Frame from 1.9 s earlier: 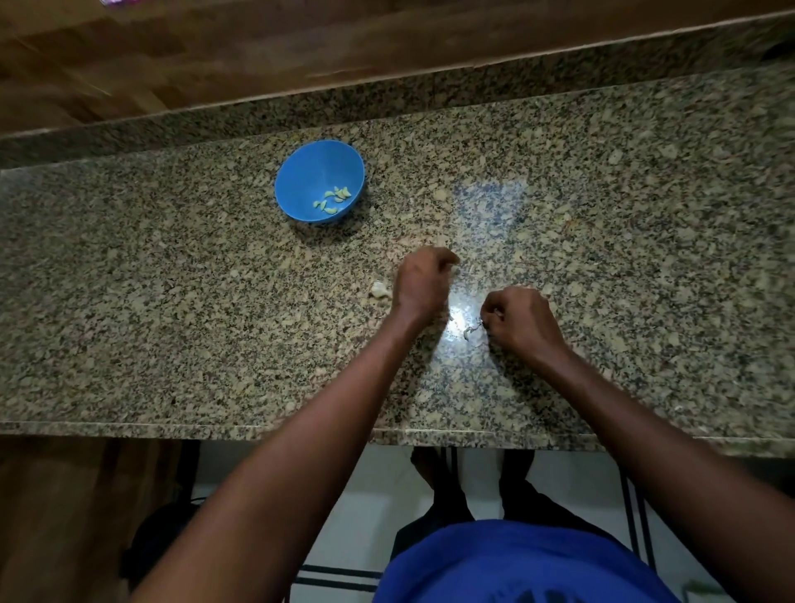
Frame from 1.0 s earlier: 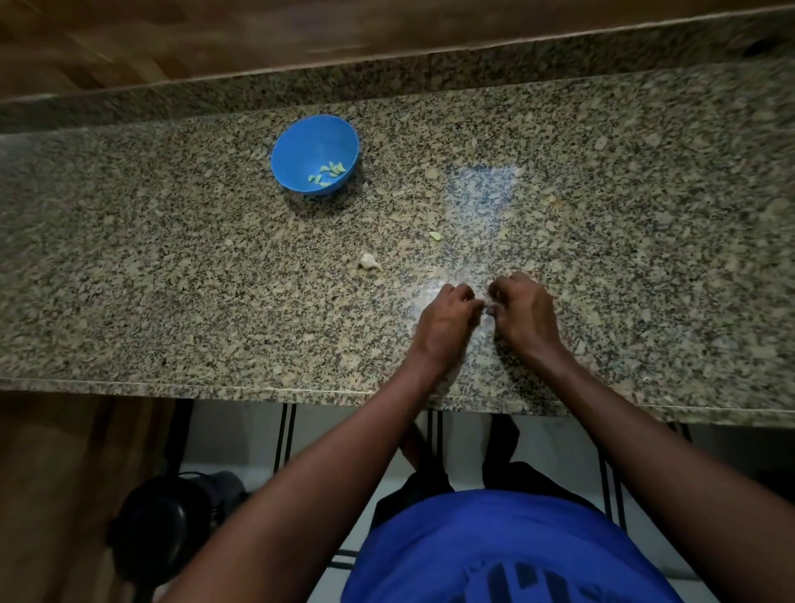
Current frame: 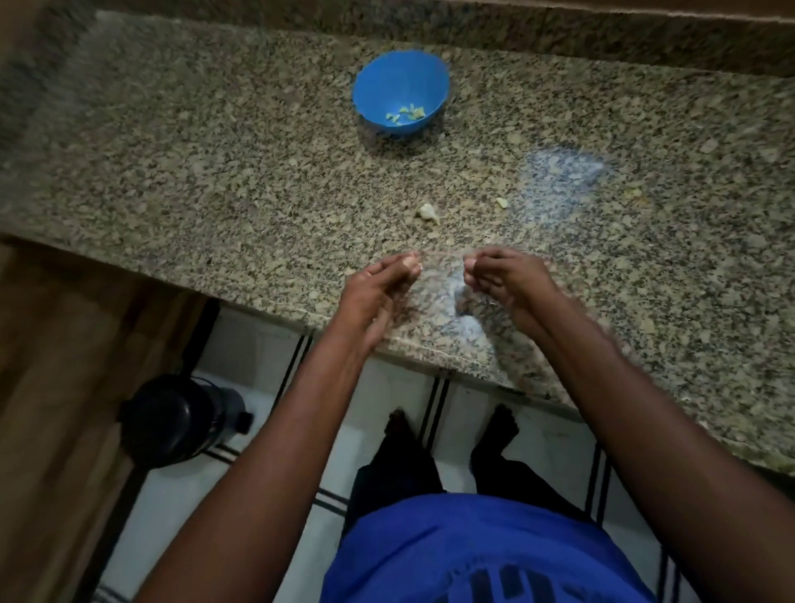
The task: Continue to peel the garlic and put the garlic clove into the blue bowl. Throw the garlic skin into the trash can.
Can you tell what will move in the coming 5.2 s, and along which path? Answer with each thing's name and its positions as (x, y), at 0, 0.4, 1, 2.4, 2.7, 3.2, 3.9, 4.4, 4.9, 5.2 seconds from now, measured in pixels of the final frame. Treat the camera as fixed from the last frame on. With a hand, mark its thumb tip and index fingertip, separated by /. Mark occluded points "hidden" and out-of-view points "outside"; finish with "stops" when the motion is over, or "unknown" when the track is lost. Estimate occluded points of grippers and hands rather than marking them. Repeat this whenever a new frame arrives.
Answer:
small garlic clove: (502, 201) (502, 201) (502, 201) (502, 201) (502, 201) (502, 201) (502, 201) (502, 201) (499, 201) (453, 125)
bits of garlic skin: (468, 264) (171, 315) outside hidden hidden hidden hidden hidden hidden hidden
left hand: (415, 269)/(416, 261) (177, 319)/(167, 312) outside (158, 426)/(160, 428) (148, 431)/(146, 430) (31, 416)/(34, 410) (106, 282)/(115, 281) (393, 249)/(405, 249) (410, 232)/(396, 198) (411, 233)/(397, 198)
right hand: (471, 268)/(473, 263) (217, 303)/(213, 298) outside (167, 411)/(178, 400) (158, 408)/(166, 406) (52, 396)/(48, 400) (173, 297)/(164, 302) (449, 261)/(441, 262) (502, 200)/(505, 199) (454, 128)/(454, 129)

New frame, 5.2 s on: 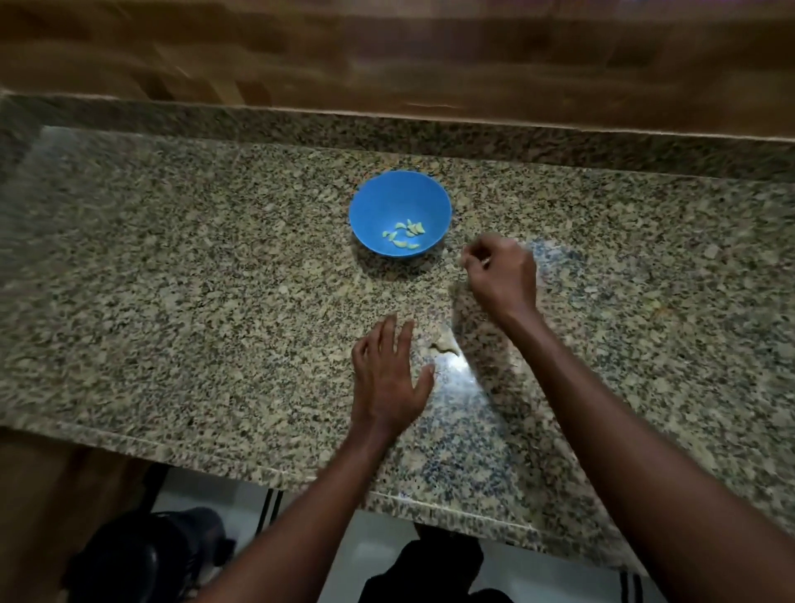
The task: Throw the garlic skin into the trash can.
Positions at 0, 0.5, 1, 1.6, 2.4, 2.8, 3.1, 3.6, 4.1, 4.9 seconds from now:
garlic bulb: (443, 342) (443, 342) (438, 343) (467, 344) (500, 320) (506, 320) (499, 329) (487, 328) (445, 325) (455, 335)
small garlic clove: (465, 255) (416, 218) hidden hidden hidden hidden hidden hidden hidden hidden
left hand: (427, 364)/(405, 324) (430, 365)/(406, 325) (428, 364)/(407, 325) (452, 350)/(456, 337) (490, 329)/(492, 309) (501, 326)/(500, 311) (496, 336)/(495, 325) (482, 334)/(484, 311) (441, 329)/(442, 313) (474, 397)/(479, 361)
right hand: (466, 258)/(466, 258) (425, 213)/(418, 213) (441, 350)/(449, 343) (475, 359)/(484, 360) (516, 323)/(511, 316) (516, 325)/(509, 318) (508, 331)/(502, 326) (507, 344)/(500, 332) (513, 364)/(515, 362) (513, 378)/(520, 377)

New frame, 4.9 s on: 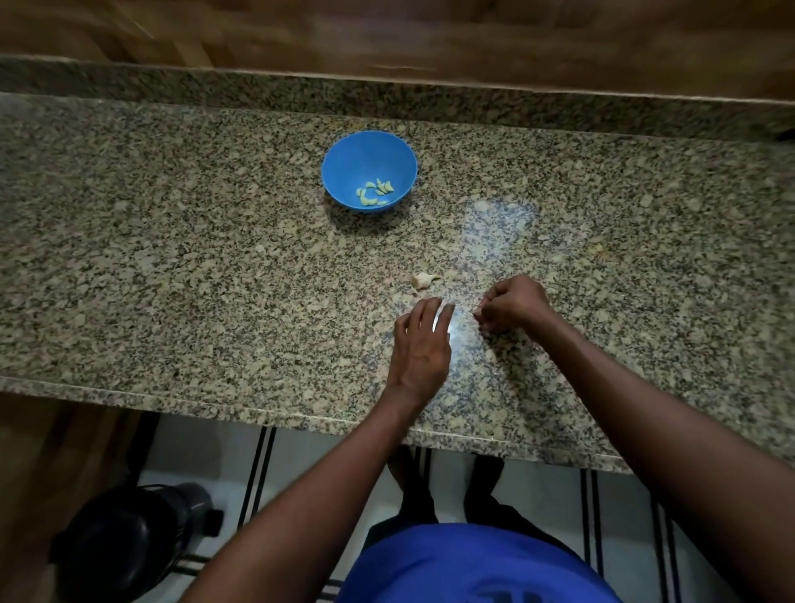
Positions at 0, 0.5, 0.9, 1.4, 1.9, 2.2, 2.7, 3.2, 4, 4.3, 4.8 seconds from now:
small garlic clove: (478, 312) (471, 314) (477, 315) (484, 317) (493, 320) (503, 311) (514, 293) (523, 295) (520, 294) (529, 294) (529, 296)
left hand: (442, 335)/(446, 304) (442, 340)/(444, 304) (453, 340)/(446, 305) (453, 339)/(447, 305) (487, 322)/(487, 318) (500, 310)/(493, 313) (503, 293)/(500, 294) (510, 294)/(511, 292) (516, 295)/(507, 299) (503, 307)/(494, 298) (514, 294)/(516, 291)
right hand: (476, 316)/(482, 315) (468, 304)/(486, 301) (477, 317)/(483, 314) (487, 298)/(478, 302) (499, 326)/(502, 320) (504, 314)/(513, 313) (517, 295)/(525, 307) (530, 299)/(528, 306) (527, 295)/(529, 301) (536, 297)/(531, 308) (531, 299)/(535, 311)

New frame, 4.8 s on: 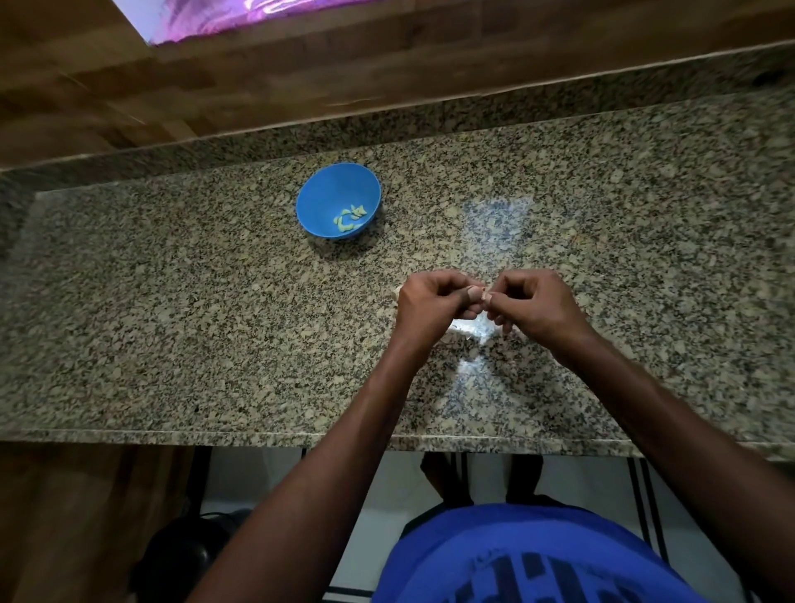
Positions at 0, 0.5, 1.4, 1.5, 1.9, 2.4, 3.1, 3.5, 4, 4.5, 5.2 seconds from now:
small garlic clove: (486, 295) (480, 289) (483, 297) (484, 298) (492, 297) (489, 299) (486, 297) (459, 291) hidden hidden hidden
bits of garlic skin: hidden hidden hidden hidden hidden hidden hidden (493, 305) (506, 323) (512, 327) (523, 334)
left hand: (472, 295)/(474, 292) (472, 295)/(474, 285) (471, 299)/(475, 292) (470, 299)/(474, 292) (466, 298)/(466, 294) (480, 302)/(477, 296) (477, 297)/(477, 303) (455, 283)/(456, 281) (435, 307)/(441, 297) (480, 342)/(484, 329) (453, 348)/(464, 352)
right hand: (488, 297)/(494, 308) (503, 292)/(513, 311) (490, 297)/(493, 298) (490, 297)/(494, 300) (491, 296)/(497, 300) (491, 301)/(496, 307) (492, 300)/(492, 304) (493, 309)/(497, 312) (512, 323)/(510, 326) (513, 319)/(517, 330) (521, 328)/(532, 331)

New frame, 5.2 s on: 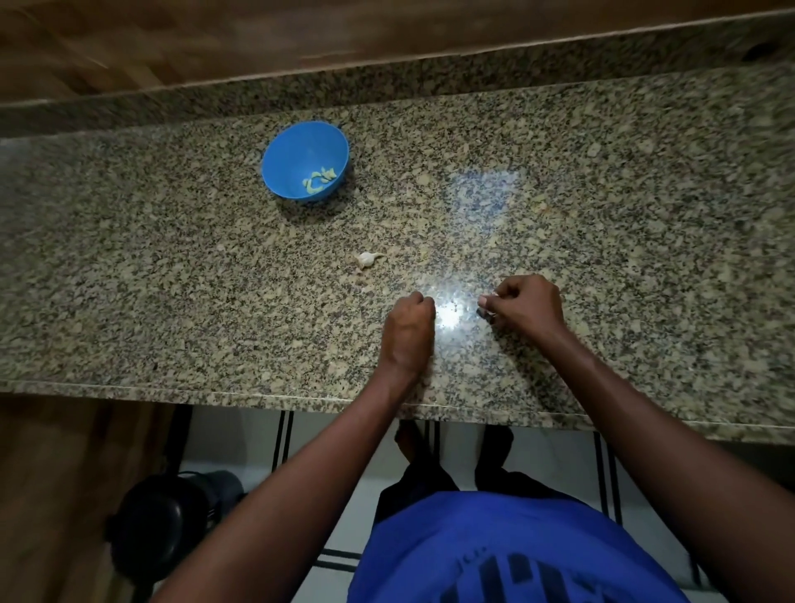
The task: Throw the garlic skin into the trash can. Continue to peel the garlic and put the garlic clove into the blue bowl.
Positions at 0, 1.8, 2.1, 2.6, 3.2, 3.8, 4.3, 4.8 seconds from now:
bits of garlic skin: (482, 306) outside outside hidden hidden hidden hidden hidden
left hand: (414, 318)/(423, 322) outside outside (119, 551)/(126, 551) (120, 507)/(135, 497) outside outside (259, 337)/(274, 339)
right hand: (480, 300)/(490, 303) outside outside unknown

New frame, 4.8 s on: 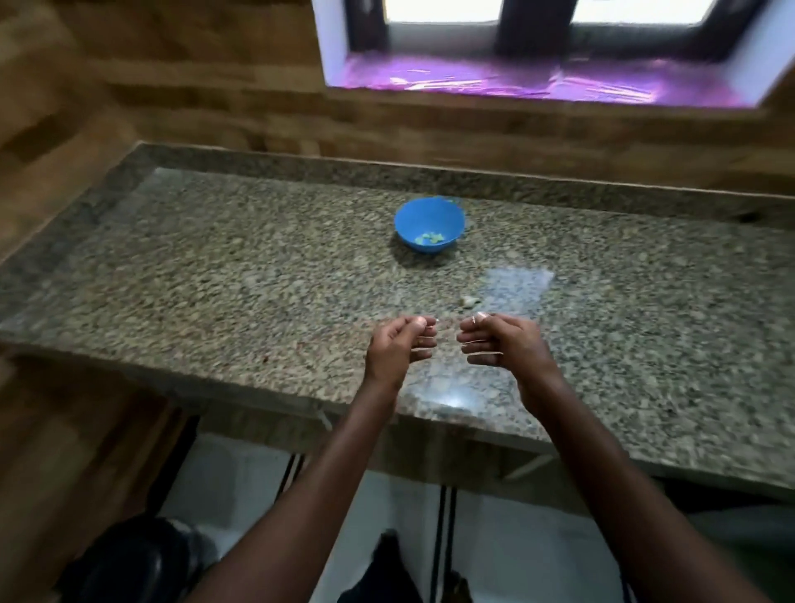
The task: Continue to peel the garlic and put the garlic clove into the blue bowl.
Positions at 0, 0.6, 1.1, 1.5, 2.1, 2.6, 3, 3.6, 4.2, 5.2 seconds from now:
garlic bulb: (470, 301) (470, 301) (470, 301) (470, 301) (470, 301) (470, 301) (470, 301) (470, 301) (498, 294) (533, 286)
small garlic clove: hidden hidden hidden (495, 298) (515, 315) (513, 306) (480, 247) hidden hidden hidden
left hand: (424, 324)/(440, 326) (484, 345)/(481, 324) (488, 350)/(479, 325) (488, 350)/(477, 325) (452, 325)/(426, 304) (452, 328)/(426, 306) (455, 326)/(427, 306) (453, 326)/(426, 306) (457, 323)/(429, 304) (536, 290)/(531, 279)
right hand: (482, 320)/(467, 329) (515, 314)/(517, 312) (511, 294)/(516, 292) (496, 298)/(499, 293) (521, 320)/(519, 315) (518, 311)/(517, 306) (485, 251)/(484, 253) (473, 273)/(472, 265) (502, 293)/(498, 295) (540, 292)/(542, 292)

